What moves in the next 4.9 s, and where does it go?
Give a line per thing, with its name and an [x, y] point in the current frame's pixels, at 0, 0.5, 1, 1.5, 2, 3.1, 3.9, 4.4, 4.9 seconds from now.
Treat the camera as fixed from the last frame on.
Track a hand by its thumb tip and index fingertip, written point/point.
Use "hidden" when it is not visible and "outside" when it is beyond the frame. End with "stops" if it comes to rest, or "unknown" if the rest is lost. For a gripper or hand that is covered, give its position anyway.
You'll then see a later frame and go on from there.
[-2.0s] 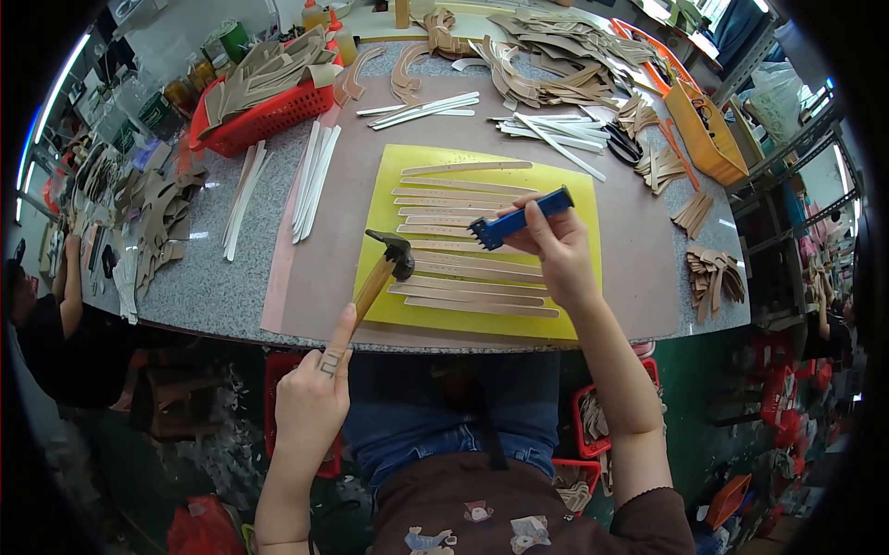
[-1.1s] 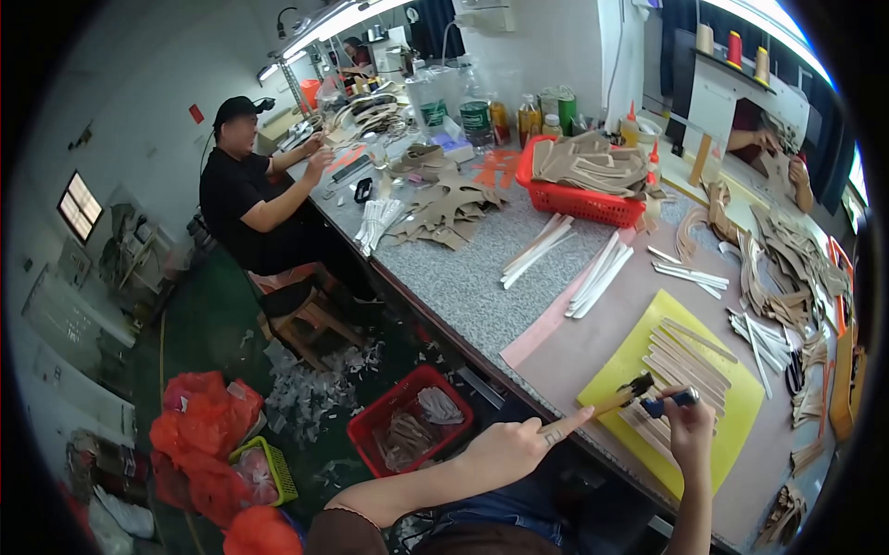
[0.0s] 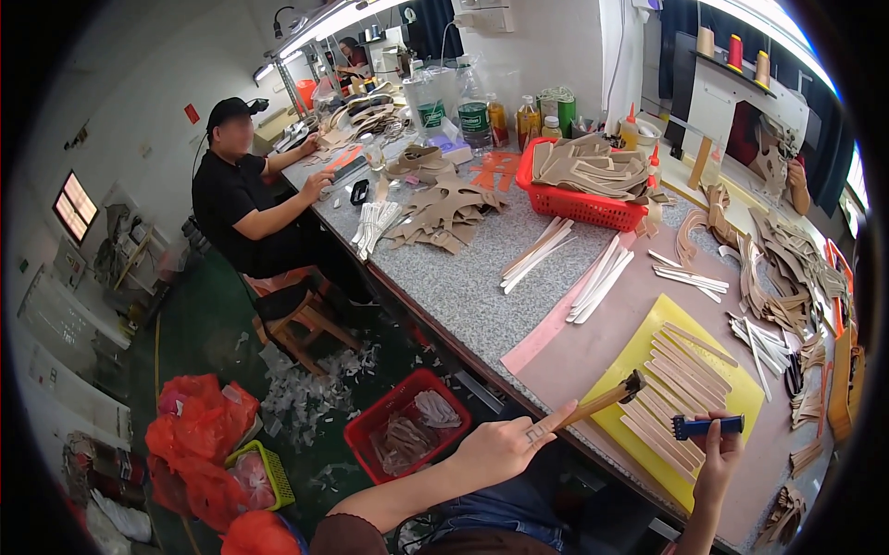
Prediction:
hammer with wooden handle: [599, 402] [599, 402] [580, 392] [610, 401] [612, 401] [607, 401] [608, 402] [601, 405] [600, 402]
blue multi-prong hole punch: [707, 426] [714, 432] [713, 422] [660, 400] [667, 406] [672, 411] [657, 407] stops
left hand: [548, 437]/[571, 401] [544, 436]/[568, 401] [513, 432]/[543, 398] [535, 433]/[569, 404] [536, 434]/[570, 405] [530, 434]/[571, 407] [529, 436]/[572, 409] [519, 441]/[562, 410] [521, 435]/[561, 405]
right hand: [717, 422]/[712, 415] [724, 428]/[718, 422] [710, 421]/[709, 410] [651, 411]/[651, 401] [652, 414]/[653, 405] [661, 416]/[660, 412] [641, 418]/[644, 415] stops

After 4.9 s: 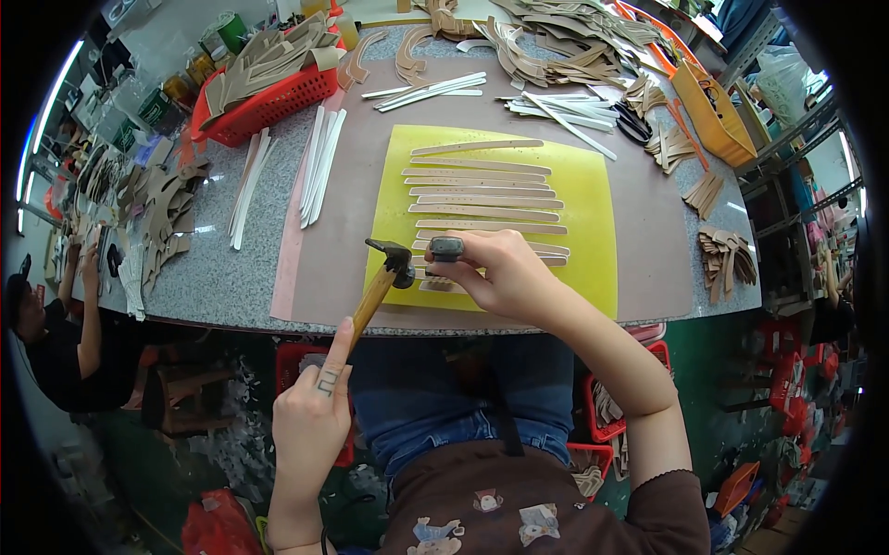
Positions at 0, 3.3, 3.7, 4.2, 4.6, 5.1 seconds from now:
hammer with wooden handle: [375, 293] [262, 279] [270, 266] stops
blue multi-prong hole punch: [443, 253] hidden [641, 237] stops
larger bunch of tan leather strips: [485, 214] [485, 214] [462, 192] [492, 241] [692, 214] [681, 237]
left hand: [338, 375]/[342, 322] [297, 317]/[270, 280] [457, 233]/[418, 166] [419, 256]/[428, 230] [449, 207]/[456, 166] [457, 144]/[459, 129]
right hand: [443, 276]/[437, 266] [590, 211]/[596, 192] [453, 223]/[459, 171] [485, 247]/[485, 235] [678, 227]/[691, 232] [567, 236]/[584, 204]

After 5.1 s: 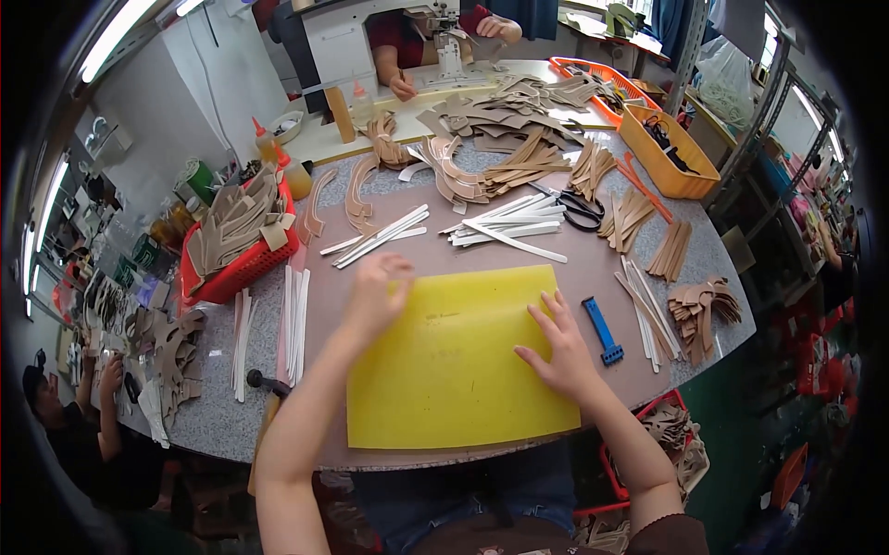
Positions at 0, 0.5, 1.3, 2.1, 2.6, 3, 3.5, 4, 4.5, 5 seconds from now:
blue multi-prong hole punch: [601, 330] [601, 330] [601, 330] [601, 330] [601, 330] [601, 330] [601, 330] [601, 330] [596, 323] [613, 296]
smaller bunch of white-backed tan leather strips: [378, 236] [385, 232] [453, 332] [451, 336] [450, 349] [454, 366] [456, 367] [458, 367] [461, 381] [461, 381]
left hand: [405, 284]/[405, 267] [365, 261]/[352, 254] [464, 436]/[451, 372] [478, 421]/[444, 361] [492, 422]/[455, 360] [492, 455]/[451, 395] [483, 440]/[446, 383] [478, 410]/[441, 356] [401, 405]/[368, 355] [259, 477]/[249, 463]
right hand: [524, 347]/[535, 311] [515, 348]/[524, 311] [490, 409]/[487, 407] [463, 365]/[458, 350] [468, 348]/[464, 337] [467, 354]/[463, 349] [460, 327]/[459, 325] [464, 345]/[459, 319] [593, 317]/[613, 315] [604, 294]/[603, 295]

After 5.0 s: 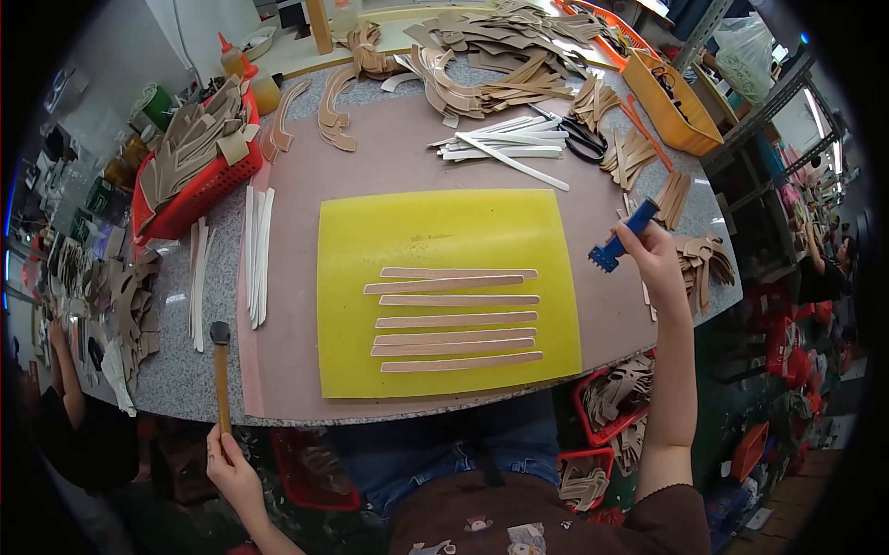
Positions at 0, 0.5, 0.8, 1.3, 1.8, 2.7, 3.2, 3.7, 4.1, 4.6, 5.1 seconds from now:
hammer with wooden handle: [222, 380] [351, 298] [351, 300] [350, 297] [286, 267] [330, 323] [330, 323] [276, 307] [348, 332] [348, 331] [239, 377]
blue multi-prong hole punch: [624, 236] [412, 255] [413, 252] [416, 252] [417, 256] [400, 272] [396, 272] [396, 279] [471, 244] [451, 260] [421, 290]
left hand: [229, 438]/[218, 421] [322, 382]/[320, 336] [322, 382]/[319, 334] [312, 378]/[311, 330] [301, 381]/[295, 329] [314, 403]/[310, 358] [314, 402]/[308, 357] [273, 401]/[252, 354] [324, 410]/[326, 363] [327, 410]/[326, 365] unknown
right hand: [611, 233]/[608, 234] [412, 266]/[408, 259] [414, 264]/[413, 257] [413, 268]/[414, 261] [410, 272]/[413, 267] [397, 284]/[397, 276] [395, 283]/[396, 275] [398, 290]/[397, 282] [465, 234]/[461, 228] [452, 242]/[444, 244] [415, 301]/[412, 294]

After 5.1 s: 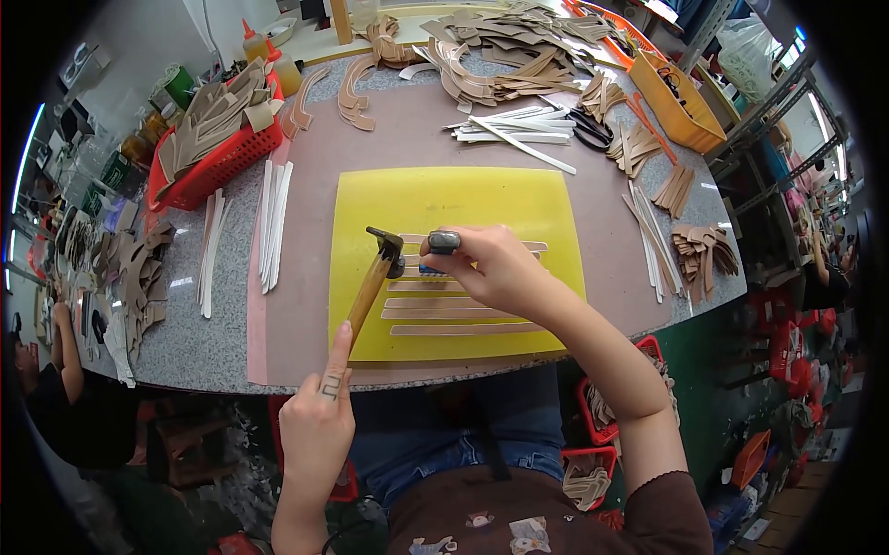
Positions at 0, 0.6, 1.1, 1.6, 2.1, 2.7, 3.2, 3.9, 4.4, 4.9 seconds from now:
hammer with wooden handle: [252, 310] [54, 351] [364, 308] [368, 308] [367, 307] [319, 322] [367, 322] [364, 321] [287, 325] [357, 342]
blue multi-prong hole punch: [440, 248] [437, 253] [479, 238] [429, 263] [433, 266] [433, 275] [432, 281] [433, 280] [426, 293] [438, 281]
right hand: [432, 267]/[429, 260] [431, 272]/[428, 265] [475, 235]/[469, 231] [425, 280]/[422, 273] [427, 282]/[423, 274] [428, 284]/[425, 278] [430, 290]/[427, 282] [427, 300]/[424, 294] [424, 304]/[418, 295] [432, 289]/[425, 286]

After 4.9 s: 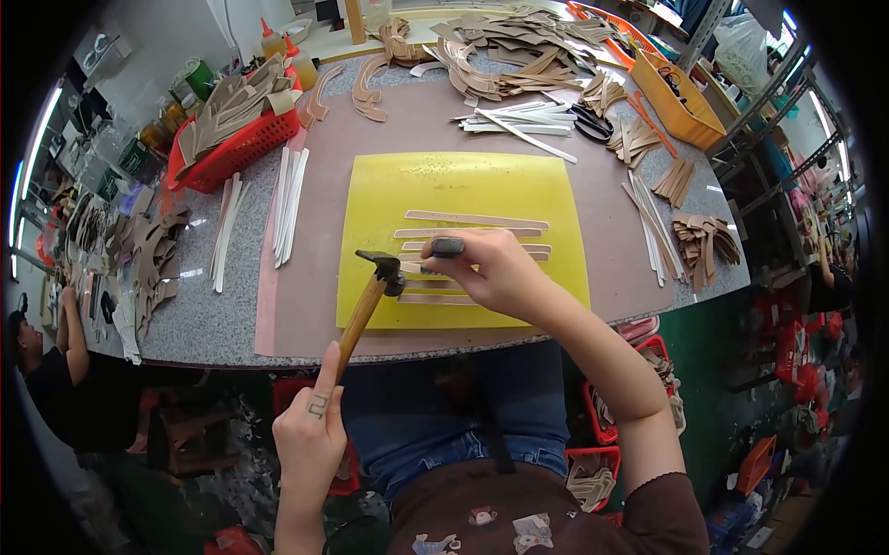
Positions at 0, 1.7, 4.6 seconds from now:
hammer with wooden handle: [363, 311] [356, 301] [256, 320]
blue multi-prong hole punch: [443, 253] [426, 269] [592, 232]
smaller bunch of white-backed tan leather strips: [471, 259] [471, 259] [443, 266]
left hand: [334, 397]/[331, 350] [303, 407]/[283, 359] [367, 315]/[352, 262]
right hand: [437, 260]/[431, 257] [424, 286]/[419, 278] [461, 308]/[464, 225]

